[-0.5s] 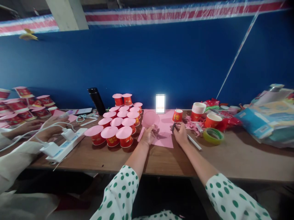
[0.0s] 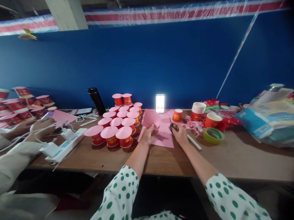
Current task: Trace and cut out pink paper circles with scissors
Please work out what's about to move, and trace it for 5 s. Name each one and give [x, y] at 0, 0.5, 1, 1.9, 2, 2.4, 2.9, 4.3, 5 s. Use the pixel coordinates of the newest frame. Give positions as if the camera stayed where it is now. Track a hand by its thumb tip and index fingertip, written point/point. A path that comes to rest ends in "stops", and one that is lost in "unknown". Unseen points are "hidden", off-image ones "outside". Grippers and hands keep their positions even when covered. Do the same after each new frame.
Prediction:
pink paper piece with traced circle: [152, 119] [152, 119] [154, 118] [157, 121] stops
right hand: [171, 127]/[171, 122] [171, 127]/[172, 122] [171, 127]/[172, 121] [167, 129]/[165, 124] stops

